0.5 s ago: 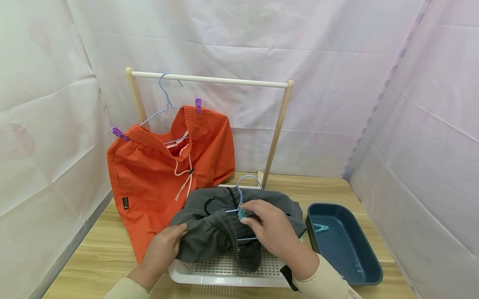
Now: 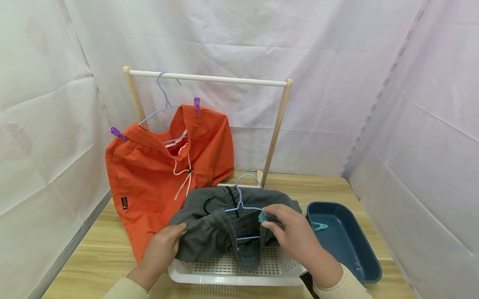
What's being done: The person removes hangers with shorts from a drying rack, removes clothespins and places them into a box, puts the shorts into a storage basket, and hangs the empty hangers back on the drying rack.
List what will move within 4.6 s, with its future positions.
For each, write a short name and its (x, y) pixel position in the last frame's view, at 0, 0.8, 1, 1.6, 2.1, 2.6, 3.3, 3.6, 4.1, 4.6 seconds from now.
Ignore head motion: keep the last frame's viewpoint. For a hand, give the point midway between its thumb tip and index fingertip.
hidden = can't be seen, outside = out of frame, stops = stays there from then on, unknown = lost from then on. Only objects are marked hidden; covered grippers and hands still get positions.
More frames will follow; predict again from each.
teal clothespin: (265, 218) (302, 221) (311, 222) (325, 222) (330, 224) (329, 228) hidden hidden hidden hidden
right hand: (264, 220) (298, 219) (307, 220) (323, 224) (327, 228) (325, 231) (326, 235) (328, 236) (328, 240) (328, 241)

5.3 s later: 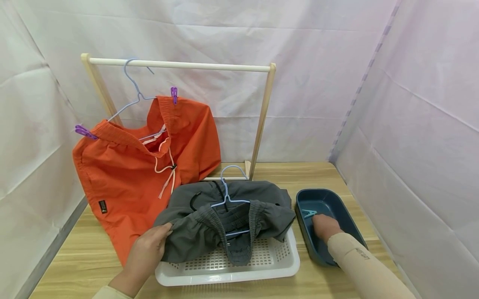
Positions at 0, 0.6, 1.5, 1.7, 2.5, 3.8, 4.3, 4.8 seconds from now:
right hand: (319, 230) (321, 230) (318, 208) (317, 201) (294, 194) (254, 208) stops

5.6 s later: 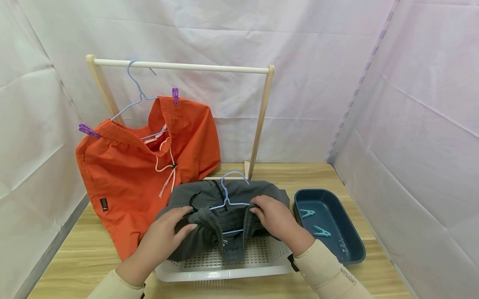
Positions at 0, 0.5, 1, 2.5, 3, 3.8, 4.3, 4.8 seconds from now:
light blue wire hanger: (228, 211) (227, 212) (228, 212) (250, 194) (256, 192) (262, 189) (267, 183) (279, 178)
left hand: (193, 220) (205, 218) (205, 217) (182, 195) (173, 191) (165, 188) (160, 186) (163, 195)
right hand: (250, 211) (250, 211) (251, 212) (275, 193) (280, 192) (286, 191) (291, 190) (298, 186)

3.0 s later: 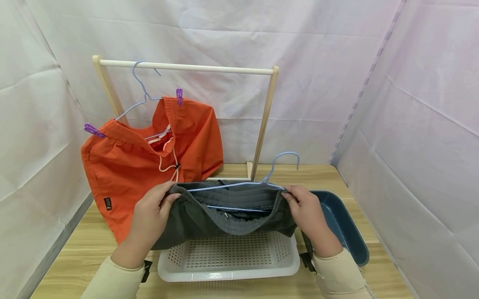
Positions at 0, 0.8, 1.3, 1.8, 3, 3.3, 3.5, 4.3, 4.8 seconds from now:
light blue wire hanger: (259, 194) (266, 191) (270, 185) (283, 180) (261, 179) (253, 185) (249, 187) (242, 197) (240, 198)
left hand: (176, 191) (169, 188) (164, 187) (167, 195) (194, 230) (197, 237) (198, 242) (198, 244) (200, 230)
right hand: (283, 193) (289, 193) (294, 191) (302, 188) (286, 183) (280, 188) (276, 189) (266, 195) (264, 198)

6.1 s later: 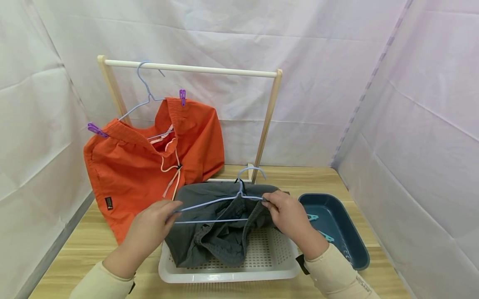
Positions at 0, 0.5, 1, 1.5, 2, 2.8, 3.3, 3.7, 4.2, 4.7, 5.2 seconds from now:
light blue wire hanger: (239, 203) (235, 205) (228, 207) (221, 212) (216, 217) (202, 210) (192, 207) (183, 203) (179, 198) (181, 187) (183, 179)
left hand: (180, 212) (172, 212) (162, 210) (154, 208) (151, 210) (133, 204) (122, 202) (113, 199) (107, 198) (112, 196) (119, 194)
right hand: (263, 203) (259, 205) (251, 210) (243, 219) (239, 226) (246, 227) (247, 228) (251, 232) (256, 231) (257, 236) (261, 238)

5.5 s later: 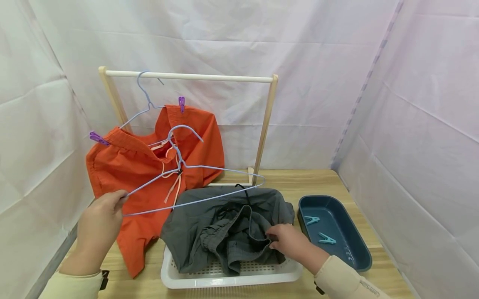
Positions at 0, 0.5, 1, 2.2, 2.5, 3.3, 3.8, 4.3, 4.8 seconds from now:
light blue wire hanger: (184, 179) (184, 170) (189, 159) (199, 132) (203, 126) (213, 117) (225, 114) (235, 113) (240, 112)
left hand: (122, 199) (122, 196) (126, 184) (144, 158) (145, 152) (158, 142) (172, 136) (185, 135) (191, 133)
right hand: (268, 245) (279, 240) (289, 238) (291, 242) stops

